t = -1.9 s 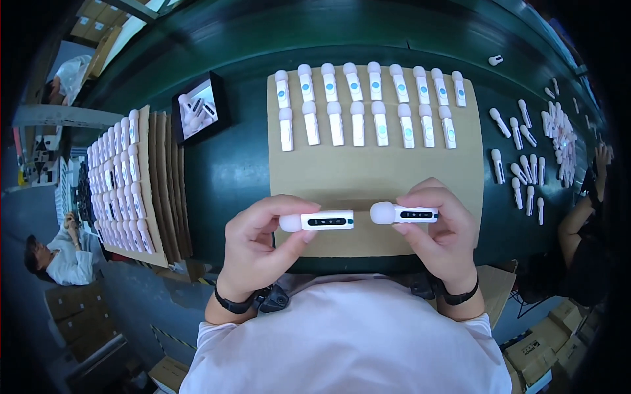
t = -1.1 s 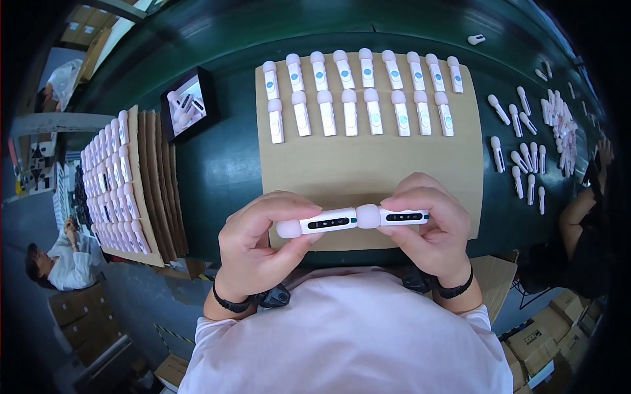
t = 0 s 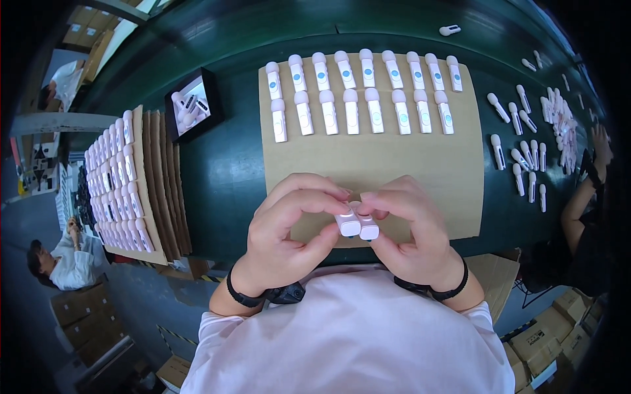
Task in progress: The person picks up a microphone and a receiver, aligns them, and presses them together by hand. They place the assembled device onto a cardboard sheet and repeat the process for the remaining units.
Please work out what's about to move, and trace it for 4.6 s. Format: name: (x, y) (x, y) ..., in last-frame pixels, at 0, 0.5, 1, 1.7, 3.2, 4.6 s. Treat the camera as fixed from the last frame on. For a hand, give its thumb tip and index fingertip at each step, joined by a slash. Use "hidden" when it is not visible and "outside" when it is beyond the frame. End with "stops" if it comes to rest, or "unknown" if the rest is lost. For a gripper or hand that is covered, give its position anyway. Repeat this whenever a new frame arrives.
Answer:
pink-white mini microphone: (348, 221) (320, 216) (282, 183) (287, 165) (280, 164) (280, 164)
pink-white mini microphone: (367, 224) (464, 158) (462, 120) (463, 113) stops
pink-white mini microphone: (450, 30) (450, 30) (450, 30) (450, 30) (338, 238) (353, 239)
left hand: (339, 225)/(341, 208) (318, 223)/(323, 195) (279, 202)/(273, 190) (286, 197)/(287, 192) (328, 231)/(329, 207) (342, 235)/(343, 221)
right hand: (367, 227)/(357, 204) (472, 165)/(472, 143) (472, 143)/(470, 134) (491, 127)/(485, 105) (356, 228)/(342, 205) (364, 234)/(363, 217)

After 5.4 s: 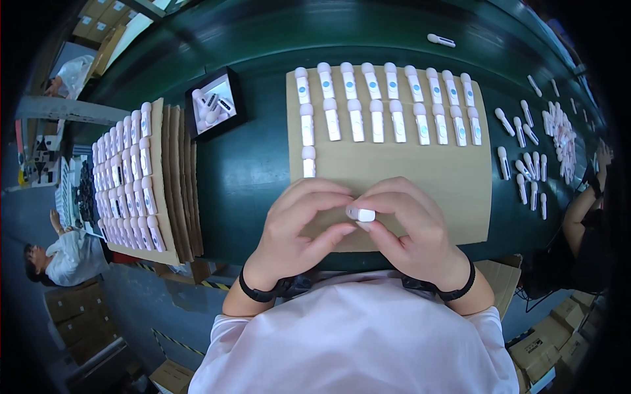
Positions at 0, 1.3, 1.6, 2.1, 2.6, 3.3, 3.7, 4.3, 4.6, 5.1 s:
pink-white mini microphone: (361, 214) (337, 167) stops
pink-white mini microphone: (441, 40) (403, 31) (395, 34) (371, 105) (377, 218) (382, 214) (364, 180) (362, 163) (350, 167) (350, 167)
pink-white mini microphone: (534, 86) (534, 86) (534, 86) (534, 86) (534, 86) (534, 86) (534, 86) (534, 86) (534, 86) (450, 50)
left hand: (346, 221)/(346, 201) (295, 179)/(289, 179) (290, 182)/(285, 182) (300, 191)/(293, 177) (363, 235)/(362, 208) (364, 224)/(366, 202) (305, 186)/(301, 169) (299, 175)/(288, 148) (295, 176)/(284, 149) (283, 171)/(276, 149)
right hand: (368, 221)/(366, 206) (422, 41)/(421, 33) (412, 38)/(409, 32) (405, 119)/(395, 99) (389, 231)/(392, 206) (386, 225)/(391, 210) (376, 200)/(371, 185) (380, 196)/(374, 182) (463, 130)/(460, 112) (452, 52)/(459, 52)

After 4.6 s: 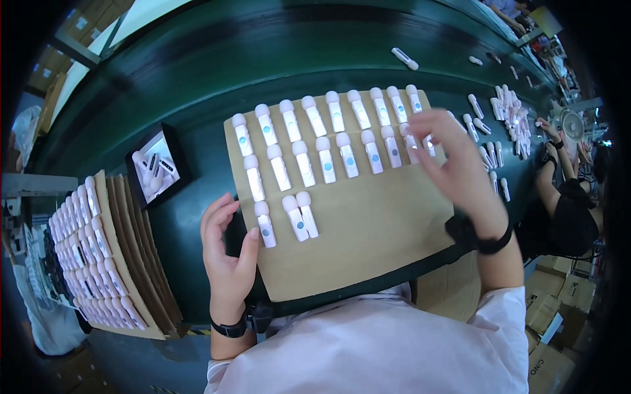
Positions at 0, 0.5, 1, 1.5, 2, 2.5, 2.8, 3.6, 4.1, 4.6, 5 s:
pink-white mini microphone: (405, 58) (390, 58) (421, 165) (361, 275) (354, 282) (353, 283) (353, 280) (341, 211) (337, 204) (335, 192) (335, 192)
left hand: (253, 231)/(236, 206) (240, 229)/(228, 208) (266, 252)/(254, 235) (336, 286)/(330, 266) (342, 284)/(338, 265) (341, 284)/(340, 268) (341, 281)/(340, 264) (296, 261)/(292, 242) (293, 251)/(292, 232) (297, 252)/(299, 232) (296, 245)/(299, 231)
right hand: (416, 149)/(411, 132) (393, 61)/(400, 59) (424, 167)/(423, 146) (355, 277)/(350, 259) (351, 281)/(349, 262) (354, 279)/(351, 265) (357, 276)/(353, 266) (357, 233)/(350, 222) (357, 231)/(342, 218) (333, 243)/(314, 223) (336, 232)/(326, 216)

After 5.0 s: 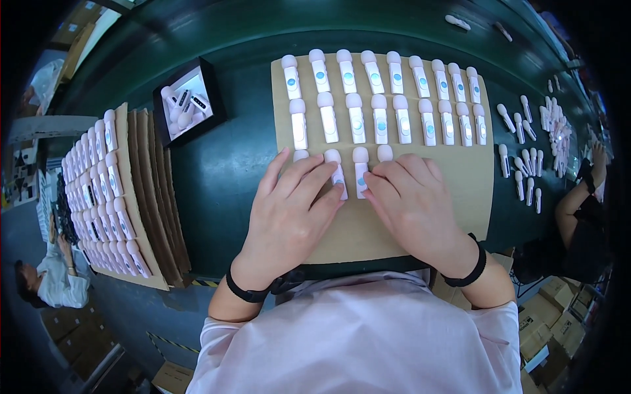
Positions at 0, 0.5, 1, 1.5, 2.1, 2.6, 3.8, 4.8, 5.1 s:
pink-white mini microphone: (457, 22) (457, 22) (457, 22) (457, 22) (457, 22) outside (425, 263) (424, 258) (413, 241)
left hand: (330, 206)/(338, 191) (333, 203)/(346, 182) (335, 201)/(345, 181) (342, 210)/(355, 187) (315, 216)/(321, 192) (304, 207)/(307, 187) (399, 260)/(404, 237) (403, 251)/(404, 226) (384, 241)/(394, 219)
right hand: (376, 200)/(370, 179) (375, 204)/(365, 179) (373, 199)/(361, 171) (407, 203)/(401, 172) (455, 39)/(452, 27) (393, 7)/(392, 0) (411, 256)/(429, 238) (412, 258)/(423, 247) (405, 243)/(412, 232)

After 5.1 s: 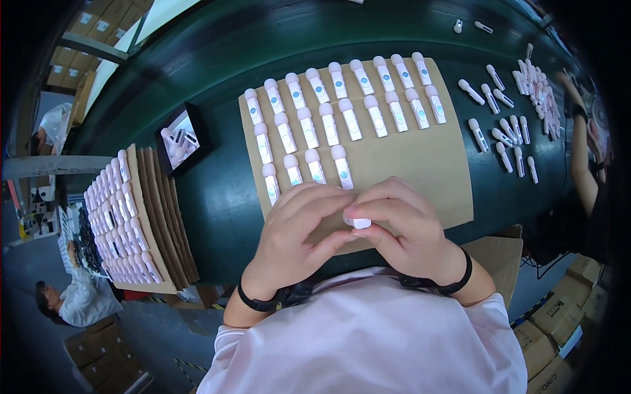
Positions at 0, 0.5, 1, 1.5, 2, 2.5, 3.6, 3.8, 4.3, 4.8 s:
pink-white mini microphone: (358, 221) (370, 174) (365, 163) stops
pink-white mini microphone: outside outside outside outside outside (276, 12) (215, 247) (232, 279) (269, 281) (303, 266)
pink-white mini microphone: (457, 26) (457, 26) (457, 26) (457, 26) (421, 22) (426, 30) (433, 170) (412, 187) (351, 263) (367, 263)
left hand: (344, 229)/(344, 206) (245, 186)/(237, 169) (240, 182)/(234, 167) (205, 138)/(201, 123) (229, 26)/(230, 20) (290, 16)/(296, 11) (261, 212)/(251, 191) (273, 248)/(258, 230) (286, 280)/(277, 263) (308, 270)/(305, 250)
right hand: (359, 226)/(355, 212) (385, 199)/(380, 191) (396, 172)/(389, 154) (459, 50)/(455, 38) (435, 28)/(420, 14) (435, 28)/(425, 19) (435, 163)/(437, 143) (415, 184)/(414, 160) (365, 251)/(363, 234) (369, 254)/(368, 239)

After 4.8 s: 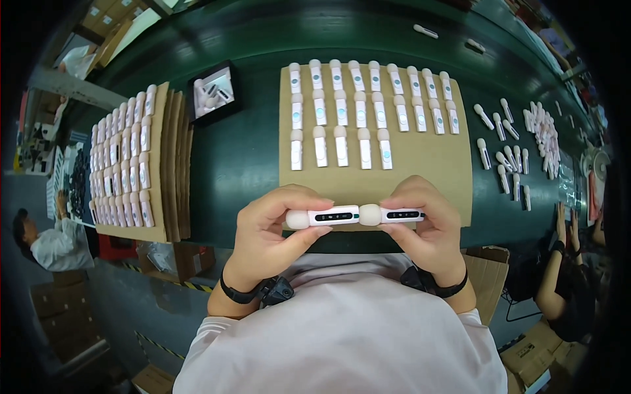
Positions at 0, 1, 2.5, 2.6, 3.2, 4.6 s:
pink-white mini microphone: (323, 217) (341, 192) (304, 195) (304, 195) (299, 195) (299, 195)
pink-white mini microphone: (391, 215) (392, 175) (323, 189) stops
pink-white mini microphone: (426, 32) (426, 32) (426, 32) (426, 32) (426, 32) outside
pink-white mini microphone: (475, 45) (475, 45) (475, 45) (475, 45) (475, 45) (435, 25)
left hand: (321, 230)/(326, 205) (335, 200)/(342, 181) (302, 224)/(307, 213) (302, 223)/(307, 212) (259, 87)/(263, 67) outside
right hand: (382, 225)/(386, 206) (391, 204)/(397, 178) (335, 227)/(324, 213) (335, 225)/(323, 211) (447, 171)/(441, 146) (443, 32)/(443, 28)

